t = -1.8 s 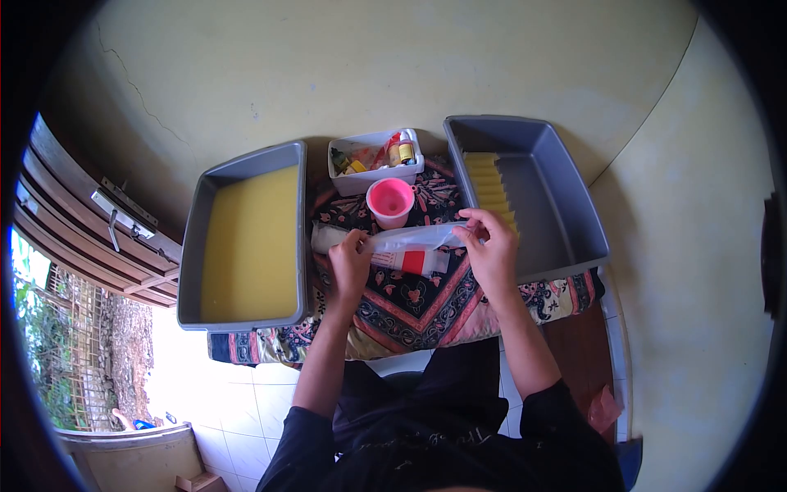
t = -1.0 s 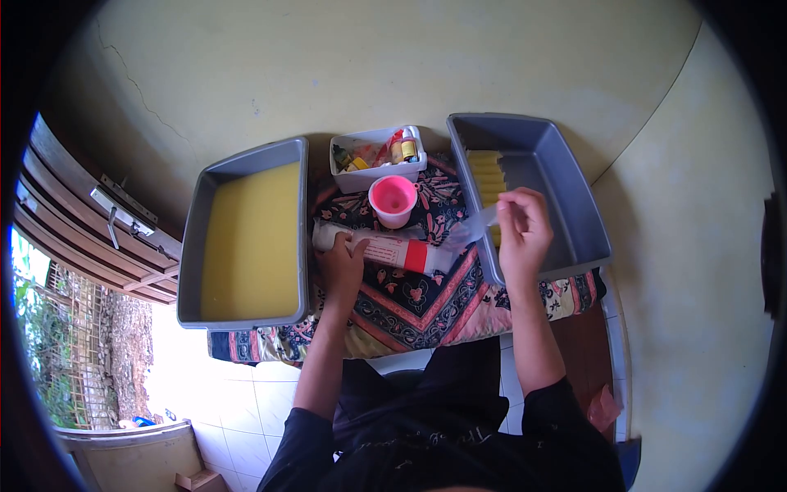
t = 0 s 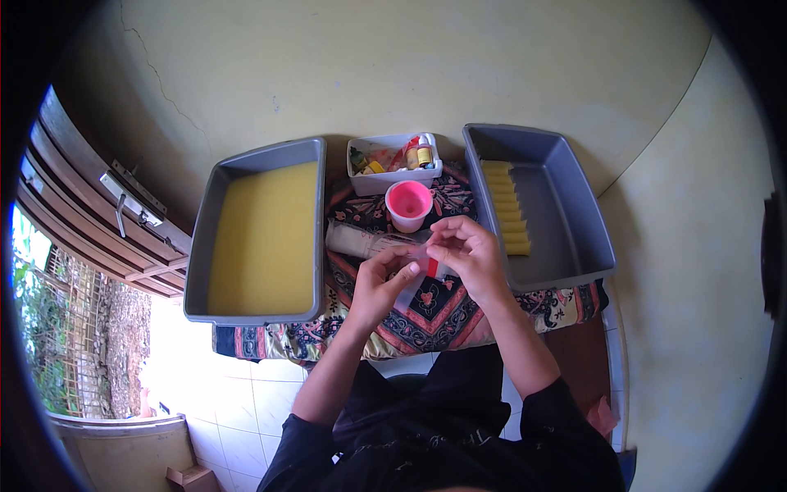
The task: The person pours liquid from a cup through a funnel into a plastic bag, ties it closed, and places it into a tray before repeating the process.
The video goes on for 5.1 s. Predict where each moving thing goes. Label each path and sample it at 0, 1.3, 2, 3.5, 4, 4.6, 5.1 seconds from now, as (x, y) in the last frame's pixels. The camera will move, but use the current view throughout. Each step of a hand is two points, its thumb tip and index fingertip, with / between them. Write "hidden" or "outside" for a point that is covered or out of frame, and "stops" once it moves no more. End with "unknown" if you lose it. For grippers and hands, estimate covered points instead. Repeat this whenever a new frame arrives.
clear plastic sleeve bag: (414, 273) (379, 254) (391, 256) (378, 266) (397, 274) (408, 287) (406, 290)
pink funnel: (408, 200) (412, 185) (429, 199) (373, 218) (396, 232) (411, 235) (411, 234)
translucent plastic cup: (408, 223) (408, 223) (408, 223) (410, 205) (420, 165) stops
left hand: (417, 260)/(419, 253) (381, 242)/(379, 240) (397, 237)/(395, 234) (382, 244)/(381, 234) (401, 261)/(399, 251) (417, 260)/(414, 245) (417, 264)/(414, 247)
right hand: (431, 246)/(432, 227) (415, 198)/(418, 192) (454, 207)/(452, 201) (421, 200)/(423, 212) (442, 172)/(444, 194) (445, 185)/(459, 207) (453, 179)/(463, 205)

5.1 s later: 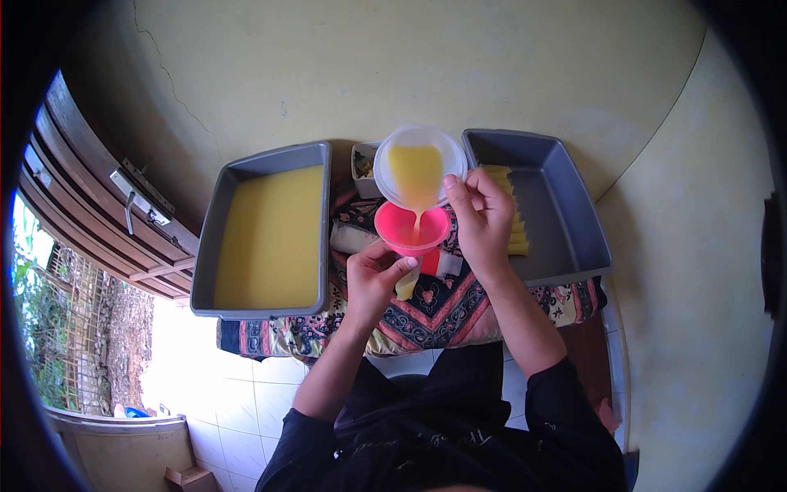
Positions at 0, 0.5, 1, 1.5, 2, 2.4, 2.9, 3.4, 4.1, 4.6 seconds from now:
clear plastic sleeve bag: (407, 282) (409, 280) (408, 284) (405, 281) (393, 267) (394, 261) (397, 257) (394, 257) (394, 256) (419, 250)
pink funnel: (412, 230) (413, 226) (413, 230) (412, 223) (383, 210) (384, 206) (422, 177) (415, 191) stops
translucent plastic cup: (419, 167) (425, 164) (418, 170) (432, 155) (427, 184) (422, 204) (416, 215) stops
left hand: (417, 257)/(414, 241) (417, 256)/(415, 241) (418, 256)/(415, 241) (415, 254)/(413, 242) (392, 239)/(390, 225) (394, 236)/(392, 223) (395, 226)/(397, 221) (394, 226)/(395, 223) (379, 206)/(386, 193) (399, 221)/(431, 224)
right hand: (450, 175)/(459, 199) (454, 174)/(464, 199) (447, 183)/(459, 203) (460, 163)/(462, 190) (442, 186)/(443, 202) (435, 201)/(444, 210) (435, 192)/(442, 186) (418, 200)/(425, 191) (399, 226)/(403, 216) (428, 203)/(428, 206)

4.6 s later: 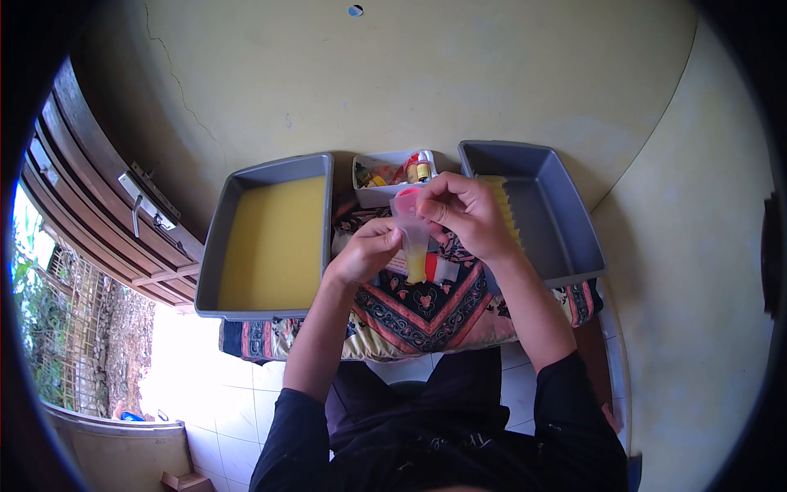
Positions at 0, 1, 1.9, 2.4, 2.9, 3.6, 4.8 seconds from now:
clear plastic sleeve bag: (414, 250) (408, 266) (400, 269) (405, 263) (409, 257) (415, 271) (417, 268)
left hand: (396, 223)/(426, 227) (415, 237)/(425, 247) (407, 252)/(413, 263) (415, 254)/(416, 248) (416, 272)/(415, 264) (416, 276)/(412, 265) (418, 266)/(411, 259)
right hand: (422, 204)/(422, 208) (427, 228)/(422, 218) (440, 223)/(442, 243) (416, 246)/(423, 245) (420, 255)/(424, 259) (423, 274)/(428, 273) (424, 268)/(424, 259)

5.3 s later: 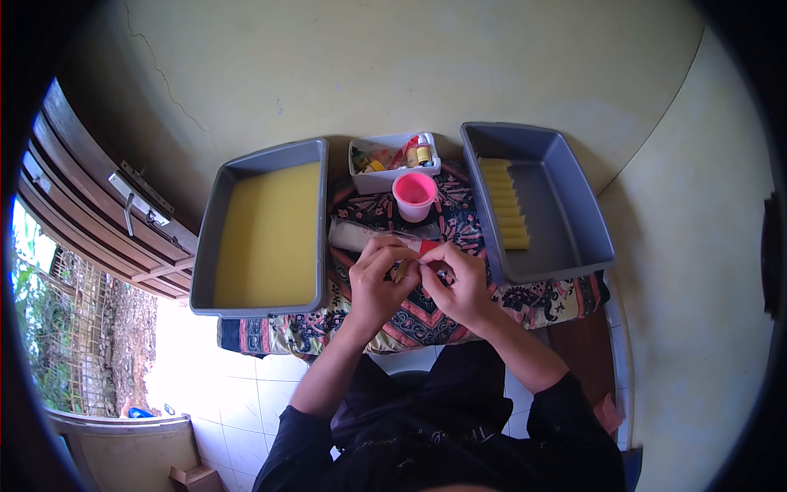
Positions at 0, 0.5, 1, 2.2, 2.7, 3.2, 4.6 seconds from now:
clear plastic sleeve bag: (413, 271) (420, 283) (418, 282) (420, 269) (428, 290) (446, 283) (420, 275)
left hand: (416, 263)/(413, 251) (408, 266)/(415, 258) (405, 271)/(407, 268) (422, 273)/(417, 265) (441, 265)/(426, 258) (438, 272)/(418, 262) (409, 257)/(405, 262)
right hand: (426, 263)/(429, 258) (423, 263)/(422, 258) (421, 257)/(425, 262) (421, 259)/(420, 251) (441, 238)/(442, 248) (452, 240)/(450, 251) (424, 242)/(424, 252)

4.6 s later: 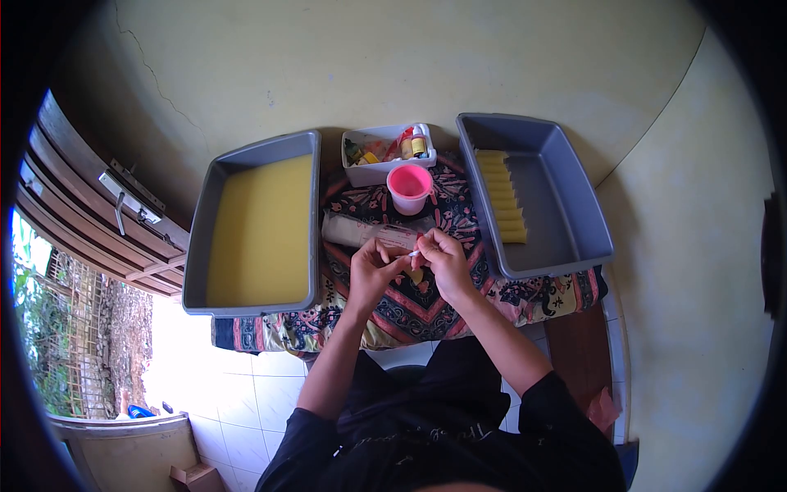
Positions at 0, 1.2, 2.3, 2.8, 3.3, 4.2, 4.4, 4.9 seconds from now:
clear plastic sleeve bag: (416, 271) (420, 262) (421, 273) (422, 282) (407, 251) (442, 239) (463, 239) (524, 239)
left hand: (405, 252)/(400, 257) (422, 260)/(419, 249) (420, 272)/(415, 257) (425, 274)/(423, 265) (380, 238)/(383, 229) (408, 244)/(402, 232) (426, 244)/(421, 235) (491, 239)/(488, 235)
right hand: (419, 236)/(419, 247) (430, 224)/(429, 239) (429, 222)/(428, 235) (442, 220)/(439, 234) (428, 245)/(433, 216) (481, 230)/(471, 220) (504, 229)/(494, 223) (553, 223)/(548, 227)

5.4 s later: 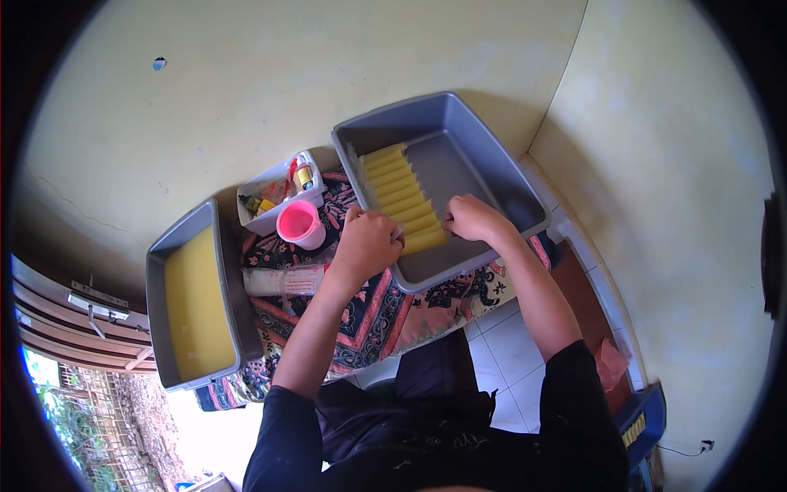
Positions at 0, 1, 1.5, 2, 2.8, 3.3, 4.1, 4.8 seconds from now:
left hand: (396, 238)/(396, 238) (399, 255)/(394, 251) (399, 252)/(394, 253) (382, 254)/(386, 238) (302, 297)/(292, 280) (292, 315)/(286, 301) (282, 315)/(276, 302) (283, 317)/(275, 309)
right hand: (449, 222)/(452, 221) (446, 254)/(440, 249) (439, 255)/(435, 247) (408, 217)/(419, 218) (321, 291)/(315, 278) (317, 280)/(310, 268) (310, 266)/(314, 247) (319, 251)/(327, 222)

